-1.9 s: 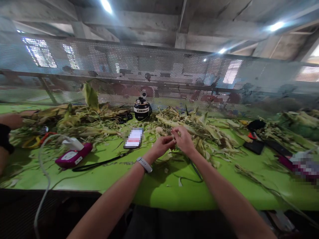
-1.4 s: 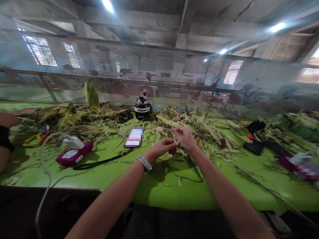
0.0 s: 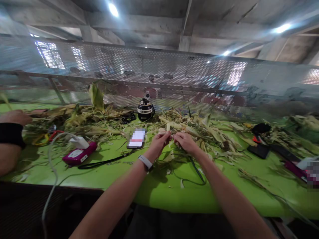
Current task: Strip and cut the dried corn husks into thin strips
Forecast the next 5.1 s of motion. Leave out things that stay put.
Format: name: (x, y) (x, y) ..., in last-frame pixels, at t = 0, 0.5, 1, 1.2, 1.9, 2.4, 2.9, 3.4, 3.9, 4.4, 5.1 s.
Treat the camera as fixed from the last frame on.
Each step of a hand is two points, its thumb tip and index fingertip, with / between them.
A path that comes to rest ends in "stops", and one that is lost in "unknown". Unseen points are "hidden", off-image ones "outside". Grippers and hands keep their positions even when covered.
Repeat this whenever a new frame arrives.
small pale corn husk strip: (171, 133) (173, 131) (169, 133) (168, 132) (174, 134) (178, 139) (178, 137) (171, 133) (171, 131) (175, 131) (177, 136)
left hand: (172, 133)/(170, 135) (171, 131)/(171, 133) (171, 132)/(171, 132) (171, 132)/(170, 130) (180, 142)/(180, 144) (181, 143)/(176, 146) (180, 141)/(179, 145) (173, 134)/(174, 132) (171, 133)/(170, 132) (173, 134)/(173, 136) (179, 141)/(176, 144)
right hand: (172, 135)/(176, 143) (177, 131)/(179, 139) (167, 139)/(170, 143) (167, 140)/(170, 144) (173, 133)/(173, 135) (175, 131)/(177, 136) (176, 130)/(181, 138) (171, 139)/(172, 144) (168, 143)/(171, 147) (179, 132)/(179, 135) (176, 131)/(179, 136)

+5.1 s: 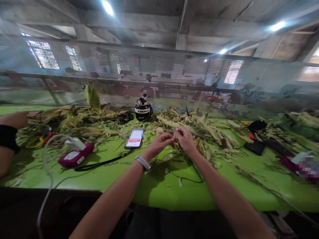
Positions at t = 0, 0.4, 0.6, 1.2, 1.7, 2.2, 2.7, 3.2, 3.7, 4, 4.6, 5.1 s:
small pale corn husk strip: (175, 135) (177, 139) (177, 139) (175, 137) (175, 134) (169, 131) (167, 132) (164, 132) (167, 134) (169, 134) (169, 132) (168, 132)
left hand: (176, 140)/(174, 143) (172, 135)/(174, 141) (176, 140)/(175, 138) (175, 138)/(175, 137) (175, 137)/(173, 140) (171, 134)/(169, 135) (166, 129)/(164, 131) (167, 135)/(165, 135) (167, 140)/(168, 140) (166, 140)/(169, 142) (169, 135)/(166, 135) (168, 134)/(167, 133)
right hand: (174, 130)/(177, 135) (175, 128)/(178, 134) (175, 129)/(178, 134) (176, 128)/(178, 132) (175, 130)/(176, 132) (171, 131)/(173, 134) (176, 129)/(174, 133) (166, 140)/(165, 141) (169, 137)/(169, 139) (169, 136)/(170, 138) (171, 133)/(172, 135) (170, 134)/(173, 130)

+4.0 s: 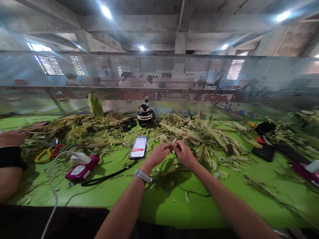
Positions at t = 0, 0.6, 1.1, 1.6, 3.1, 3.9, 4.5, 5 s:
left hand: (170, 151)/(174, 153) (172, 145)/(170, 145) (172, 144)/(171, 142) (168, 145)/(169, 144) (173, 147)/(174, 143) (171, 145)/(170, 143) (174, 147)/(172, 145) (175, 148)/(173, 144)
right hand: (173, 146)/(174, 148) (175, 143)/(176, 145) (174, 144)/(176, 139) (174, 147)/(172, 147) (176, 144)/(177, 143) (174, 146)/(173, 148) (175, 145)/(174, 146) (175, 144)/(176, 145)

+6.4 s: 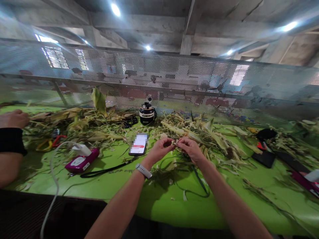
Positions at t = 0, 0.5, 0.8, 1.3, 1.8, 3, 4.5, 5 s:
left hand: (177, 147)/(175, 143) (178, 148)/(175, 145) (178, 148)/(175, 144) (181, 151)/(177, 147) (178, 148)/(176, 144) (174, 142)/(174, 142) (172, 139)/(169, 144) (175, 140)/(171, 144)
right hand: (176, 144)/(179, 147) (177, 144)/(179, 144) (177, 144)/(180, 142) (177, 147)/(179, 141) (179, 146)/(180, 139) (178, 144)/(179, 143) (173, 144)/(176, 145) (175, 143)/(179, 149)

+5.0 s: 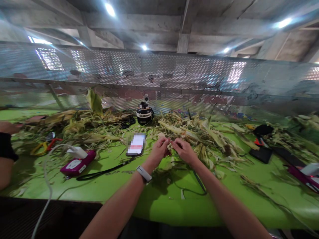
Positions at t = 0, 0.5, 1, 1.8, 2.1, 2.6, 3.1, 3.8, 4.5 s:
left hand: (171, 139)/(168, 143) (168, 137)/(165, 142) (169, 137)/(166, 142) (173, 143)/(170, 143) (172, 141)/(168, 141) (169, 138)/(168, 141) (170, 138)/(170, 143) (176, 142)/(175, 145) (177, 147)/(174, 149)
right hand: (171, 142)/(176, 148) (174, 138)/(176, 148) (171, 142)/(172, 144) (173, 141)/(176, 147) (172, 142)/(174, 147) (171, 143)/(173, 147) (174, 139)/(175, 148) (177, 139)/(179, 147) (176, 140)/(179, 146)

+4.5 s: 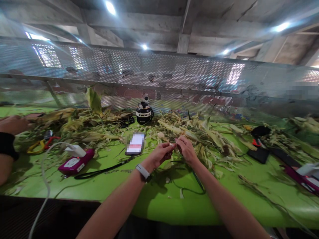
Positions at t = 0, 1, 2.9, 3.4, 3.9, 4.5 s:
small pale corn husk strip: (174, 145) (171, 142) (169, 142) stops
left hand: (177, 146)/(173, 149) (173, 141)/(171, 144) (168, 138)/(166, 143) (170, 139)/(166, 144) (168, 138)/(165, 143) (170, 140)/(168, 145)

